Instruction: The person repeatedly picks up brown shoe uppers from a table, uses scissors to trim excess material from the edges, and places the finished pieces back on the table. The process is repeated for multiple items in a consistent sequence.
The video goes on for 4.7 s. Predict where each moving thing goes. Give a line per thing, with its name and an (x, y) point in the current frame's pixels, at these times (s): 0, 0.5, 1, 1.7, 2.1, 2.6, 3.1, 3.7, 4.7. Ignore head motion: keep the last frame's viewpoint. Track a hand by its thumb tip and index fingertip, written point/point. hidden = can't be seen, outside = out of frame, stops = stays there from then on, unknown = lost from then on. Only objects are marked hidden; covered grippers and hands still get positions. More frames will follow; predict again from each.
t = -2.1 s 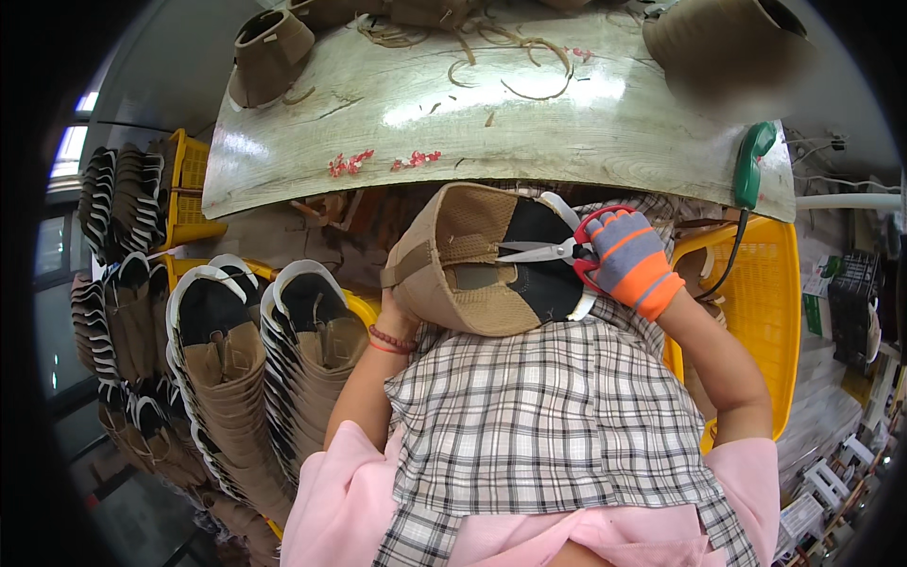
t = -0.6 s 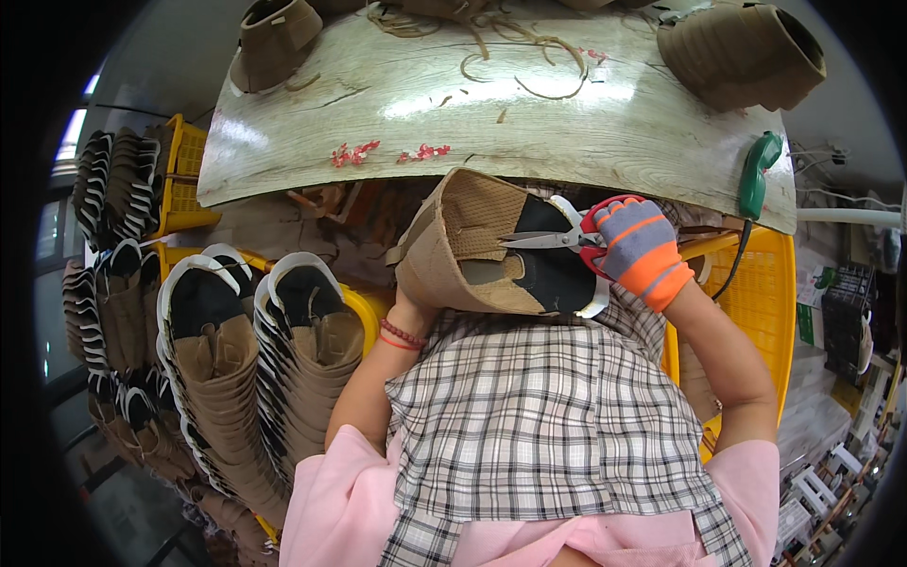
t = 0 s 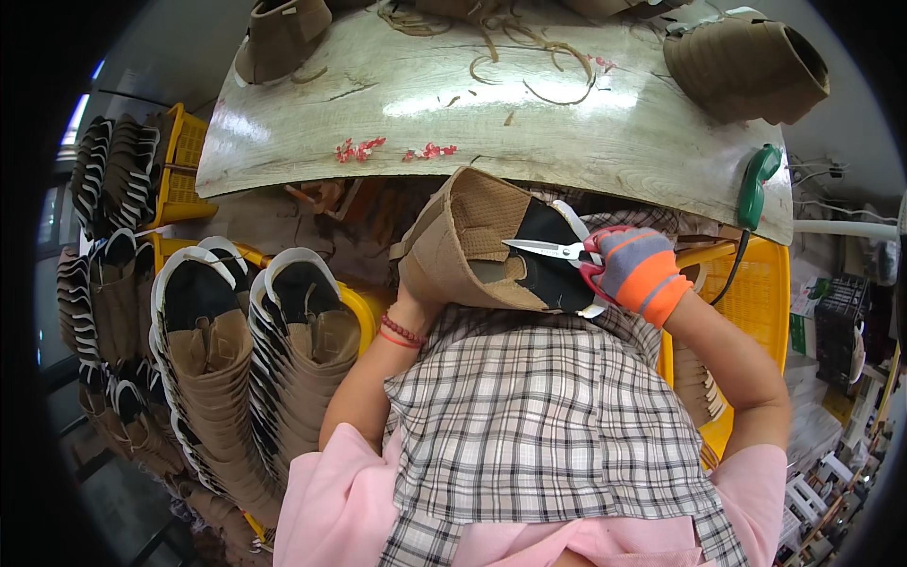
red-handled scissors: (574, 252) (582, 223) (533, 225) (538, 225) (539, 221) (550, 221) (511, 278) (507, 273) (559, 283)
brown shoe upper: (489, 244) (490, 247) (490, 250) (494, 252) (492, 251) (477, 247) (471, 272) (471, 271) (487, 271)
left hand: (433, 215)/(450, 209) (435, 216)/(452, 205) (436, 217)/(455, 203) (442, 216)/(459, 200) (444, 216)/(457, 197) (419, 231)/(431, 210) (431, 297)/(433, 284) (432, 297)/(436, 285) (438, 297)/(439, 282)
right hand: (591, 266)/(598, 249) (584, 240)/(596, 223) (554, 232)/(558, 212) (559, 232)/(565, 213) (563, 232)/(564, 209) (563, 243)/(570, 220) (532, 288)/(536, 267) (532, 281)/(542, 261) (575, 296)/(581, 272)

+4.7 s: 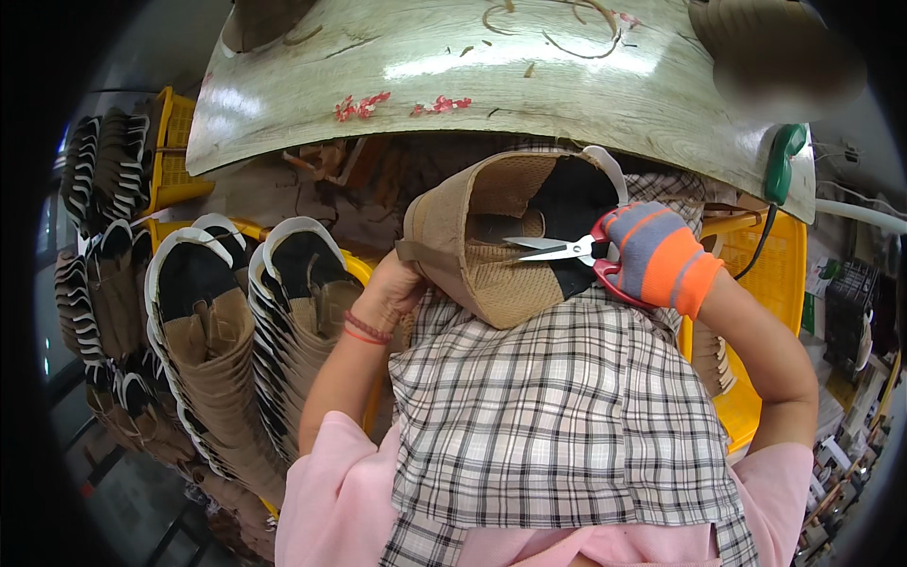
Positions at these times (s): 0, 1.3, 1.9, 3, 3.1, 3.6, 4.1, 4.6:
red-handled scissors: (582, 249) (560, 230) (529, 203) (576, 213) (573, 214) (549, 212) (583, 223) (604, 234)
brown shoe upper: (503, 235) (494, 234) (490, 221) (502, 209) (500, 209) (497, 211) (501, 204) (422, 191)
left hand: (451, 264)/(451, 247) (429, 218)/(444, 206) (412, 184)/(428, 173) (466, 161)/(485, 156) (464, 165)/(482, 159) (452, 171)/(466, 159) (465, 176)/(472, 159) (375, 138)/(403, 113)
right hand: (599, 264)/(605, 238) (556, 262)/(595, 260) (522, 217)/(583, 251) (590, 211)/(604, 262) (578, 225)/(594, 252) (546, 225)/(588, 259) (588, 230)/(613, 266) (601, 266)/(598, 254)

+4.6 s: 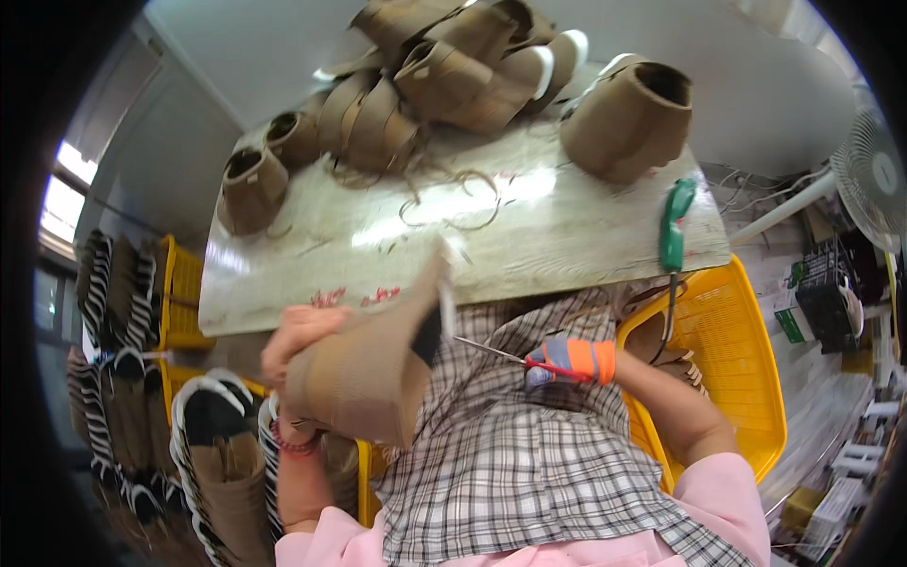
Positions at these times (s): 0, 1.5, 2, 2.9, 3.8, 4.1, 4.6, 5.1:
red-handled scissors: (524, 361) (527, 339) (554, 336) (509, 342) (483, 340) (476, 345) (473, 341) (513, 380)
brown shoe upper: (368, 361) (640, 110) (640, 110) (640, 110) (640, 110) (640, 110) (640, 110) hidden
brown shoe upper: (252, 189) (241, 194) (160, 198) (442, 362) (444, 374) stops
left hand: (330, 337)/(342, 321) (254, 197)/(247, 189) (126, 256)/(128, 235) (410, 356)/(409, 343) (396, 355)/(406, 345) (395, 354)/(403, 344) (390, 356)/(398, 338) (401, 395)/(408, 382)
right hand: (524, 387)/(528, 378) (524, 363)/(520, 365) (552, 364)/(543, 358) (527, 353)/(525, 335) (505, 345)/(506, 328) (499, 347)/(498, 330) (498, 341)/(497, 326) (526, 390)/(532, 369)

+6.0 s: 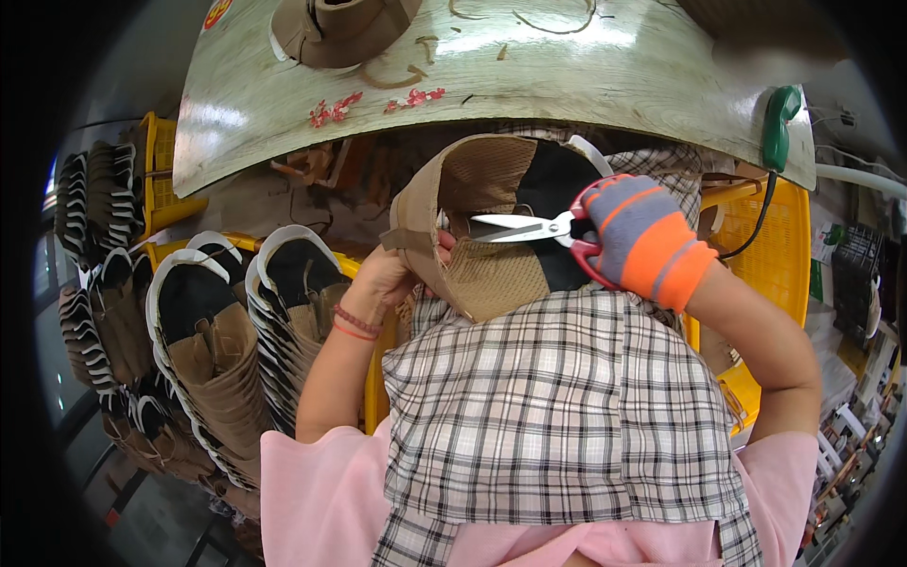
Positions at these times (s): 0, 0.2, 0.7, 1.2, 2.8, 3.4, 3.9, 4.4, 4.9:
red-handled scissors: (558, 227) (536, 229) (547, 218) (526, 234) (536, 206) (516, 208) (535, 177) (594, 177) (604, 178)
brown shoe upper: (482, 227) (478, 229) (480, 232) (479, 235) (477, 214) (466, 220) (472, 204) (477, 198) hidden
left hand: (440, 255)/(443, 242) (435, 259)/(442, 240) (438, 263)/(449, 244) (438, 265)/(444, 240) (424, 191)/(426, 167) (402, 182)/(409, 162) (402, 174)/(419, 159) (404, 171)/(428, 158) unknown
right hand: (577, 238)/(583, 214) (564, 244)/(564, 217) (570, 234)/(579, 211) (544, 276)/(575, 230) (539, 225)/(595, 252) (503, 229)/(569, 254) (564, 194)/(570, 161) (607, 196)/(615, 172) (603, 192)/(618, 181)

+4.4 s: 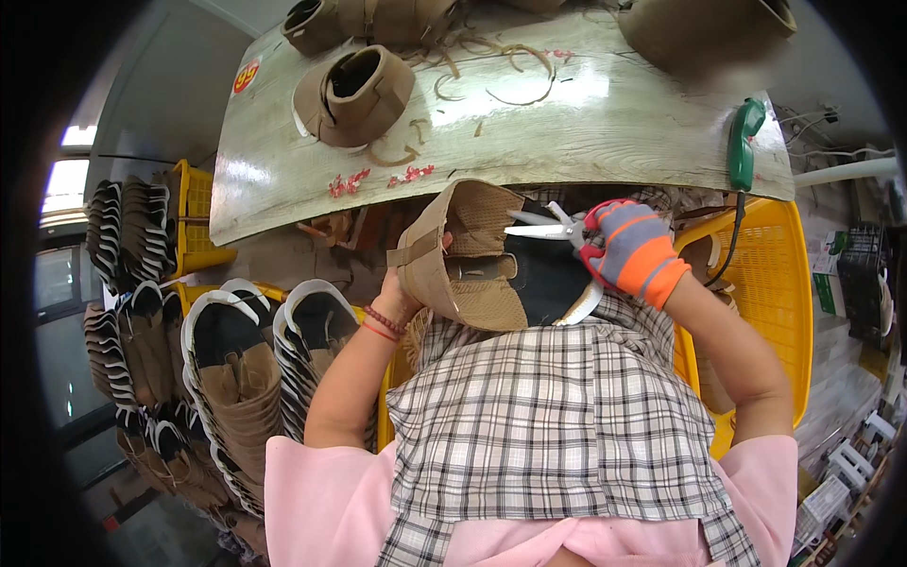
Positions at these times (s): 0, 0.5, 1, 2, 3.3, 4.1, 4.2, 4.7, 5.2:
red-handled scissors: (572, 230) (583, 230) (583, 232) (591, 225) (590, 229) (541, 212) (536, 214) (582, 221) (588, 228)
brown shoe upper: (479, 258) outside (747, 5) (734, 8) stops
brown shoe upper: (354, 96) (354, 96) (354, 100) (352, 107) (489, 253) stops
left hand: (412, 236)/(432, 223) outside unknown
right hand: (585, 246)/(591, 223) (583, 243)/(597, 231) (587, 247)/(600, 231) (592, 241)/(604, 224) (603, 244)/(608, 223) (568, 222)/(571, 204) (561, 222)/(563, 203) (600, 233)/(602, 211) (596, 242)/(602, 221)

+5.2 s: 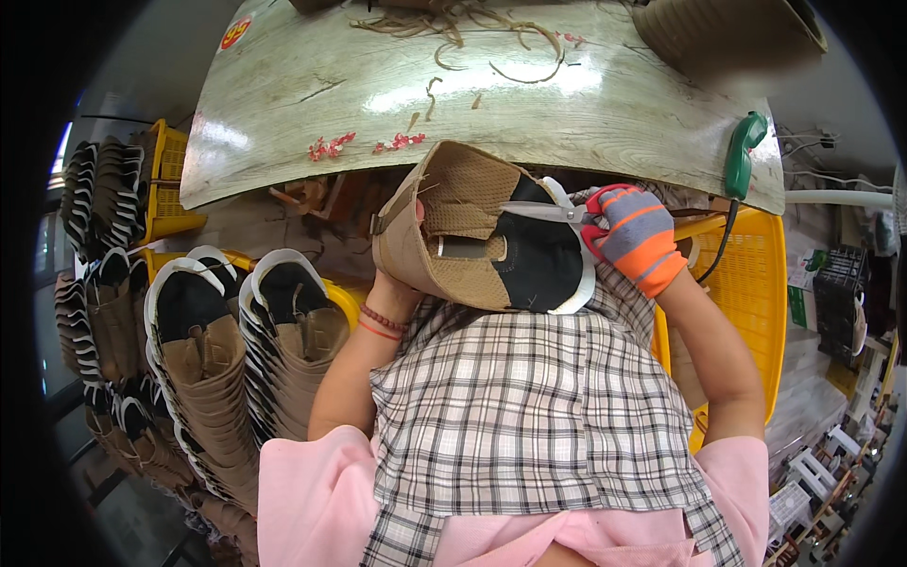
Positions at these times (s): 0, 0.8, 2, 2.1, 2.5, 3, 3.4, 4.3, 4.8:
red-handled scissors: (577, 214) (560, 217) (583, 203) (577, 209) (541, 268) (557, 257) (496, 255) stops
brown shoe upper: (475, 234) (474, 236) (470, 232) (466, 221) (468, 243) (467, 246) stops
left hand: (412, 198)/(442, 182) (412, 206)/(446, 189) (421, 210)/(430, 187) (406, 211)/(417, 192) (424, 280)/(419, 251) (429, 282)/(422, 263) (420, 283)/(424, 264) stops
right hand: (583, 230)/(591, 209) (578, 229)/(586, 210) (588, 226)/(597, 204) (583, 236)/(593, 211) (556, 283)/(568, 261) (575, 270)/(579, 249) (528, 265)/(525, 243) (515, 290)/(542, 261) (511, 300)/(552, 266)

